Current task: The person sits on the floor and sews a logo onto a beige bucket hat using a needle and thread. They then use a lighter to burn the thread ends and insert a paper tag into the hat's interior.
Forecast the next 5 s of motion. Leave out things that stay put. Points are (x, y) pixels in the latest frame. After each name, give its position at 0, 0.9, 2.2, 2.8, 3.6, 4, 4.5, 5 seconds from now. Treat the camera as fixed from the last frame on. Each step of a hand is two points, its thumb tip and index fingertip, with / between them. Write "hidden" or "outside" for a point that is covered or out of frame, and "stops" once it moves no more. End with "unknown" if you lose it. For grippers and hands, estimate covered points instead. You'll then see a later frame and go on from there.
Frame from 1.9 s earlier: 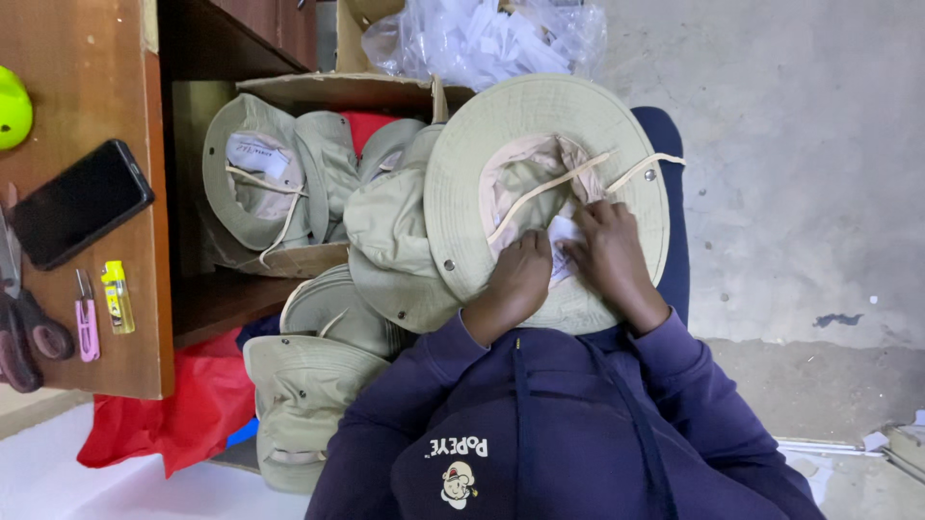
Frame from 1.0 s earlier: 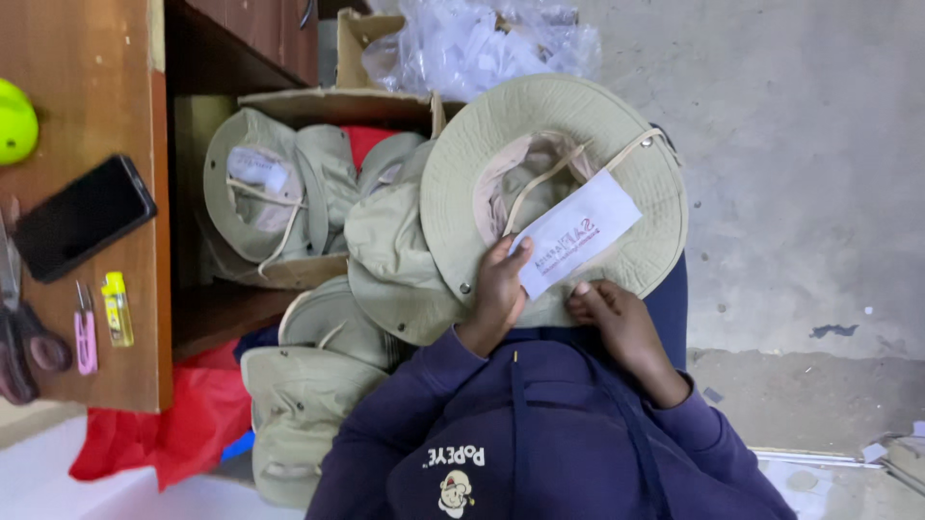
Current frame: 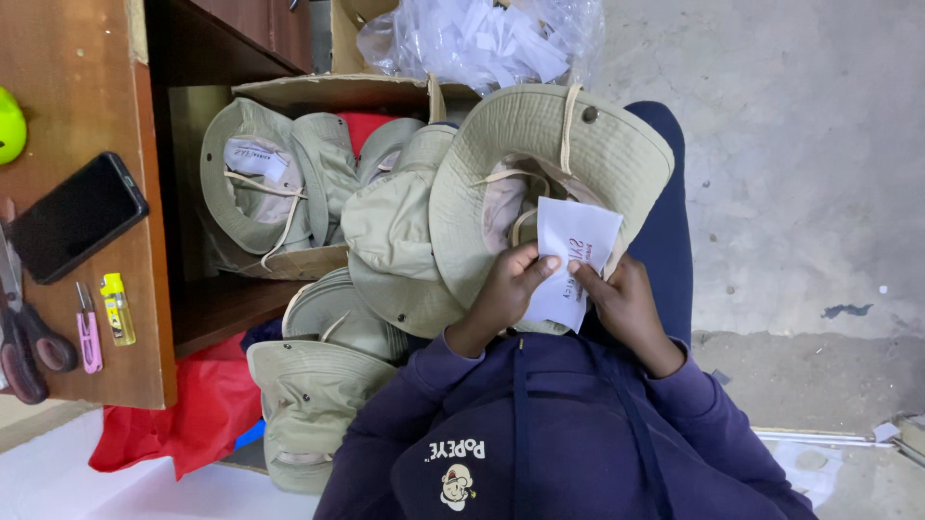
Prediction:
beige bucket hat: (546, 205) (544, 201) (545, 198) (553, 199) (568, 206) (568, 208) (573, 206) (584, 220)
white backing paper: (572, 261) (580, 246) (569, 231) (588, 235) (576, 252) (570, 278) (575, 280) (582, 322)
left hand: (567, 257)/(569, 269) (576, 251)/(564, 244) (564, 240)/(559, 238) (591, 244)/(574, 246) (577, 246)/(580, 252) (568, 305)/(558, 296) (560, 293)/(567, 283) (581, 333)/(553, 342)
right hand: (575, 272)/(582, 270) (609, 243)/(570, 243) (586, 259)/(608, 242) (594, 246)/(610, 242) (618, 246)/(605, 249) (588, 254)/(584, 236) (601, 295)/(583, 271) (570, 340)/(583, 316)

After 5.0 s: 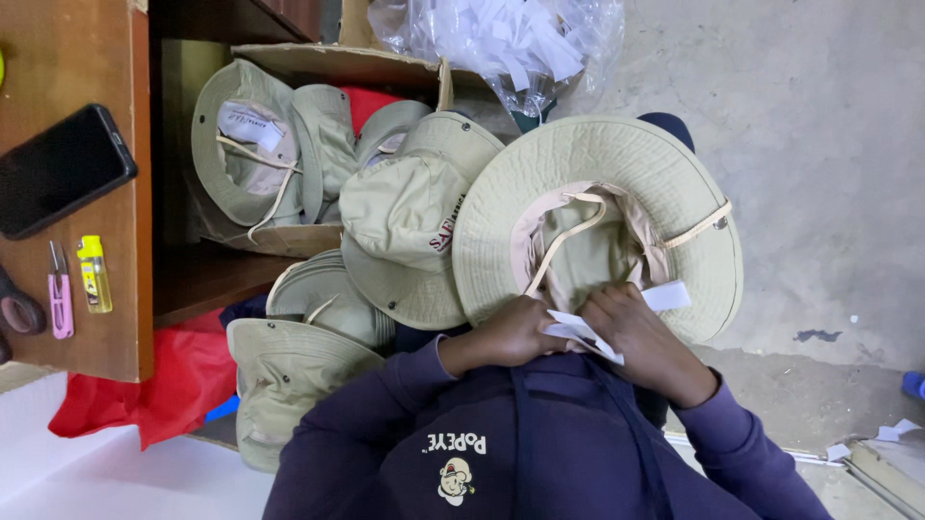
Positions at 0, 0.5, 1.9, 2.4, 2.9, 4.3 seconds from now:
beige bucket hat: (596, 231) (575, 242) (569, 230) (566, 223) (558, 220) (564, 229)
white backing paper: (582, 334) (559, 361) (604, 272) (637, 264) (641, 279) (630, 346)
left hand: (582, 345)/(552, 350) (544, 362)/(523, 345) (581, 261)/(598, 241) (637, 274)/(630, 271) (638, 299)/(637, 275) (612, 318)/(624, 314)
right hand: (568, 350)/(583, 326) (558, 357)/(562, 347) (685, 294)/(669, 275) (603, 288)/(631, 260) (604, 286)/(619, 262) (590, 299)/(605, 289)

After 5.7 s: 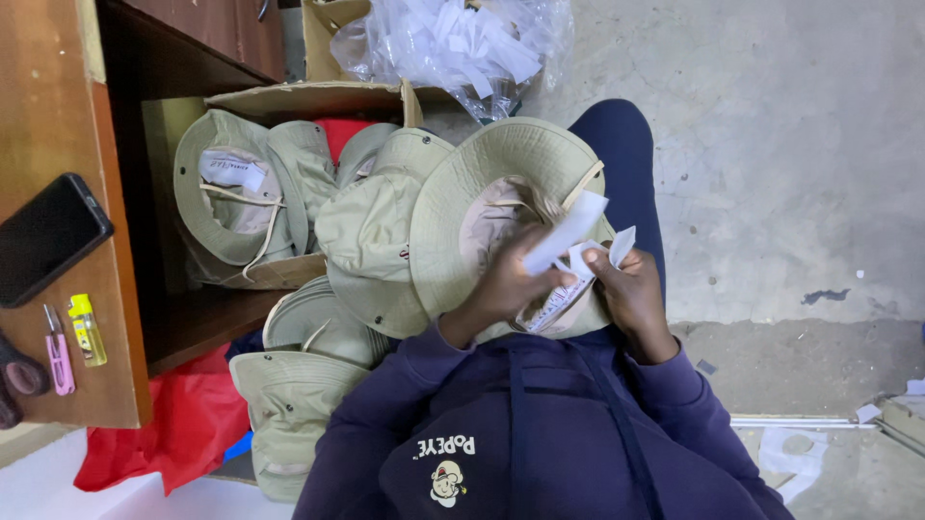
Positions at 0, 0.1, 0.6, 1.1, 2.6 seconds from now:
white backing paper: (569, 246) (576, 247) (589, 273) (547, 245) (565, 162)
left hand: (579, 287)/(567, 251) (594, 289)/(581, 243) (570, 281)/(582, 273) (546, 269)/(531, 239) (557, 181)/(567, 164)
right hand: (577, 240)/(585, 268) (583, 246)/(585, 264) (598, 234)/(593, 257) (607, 223)/(593, 243) (550, 207)/(566, 163)

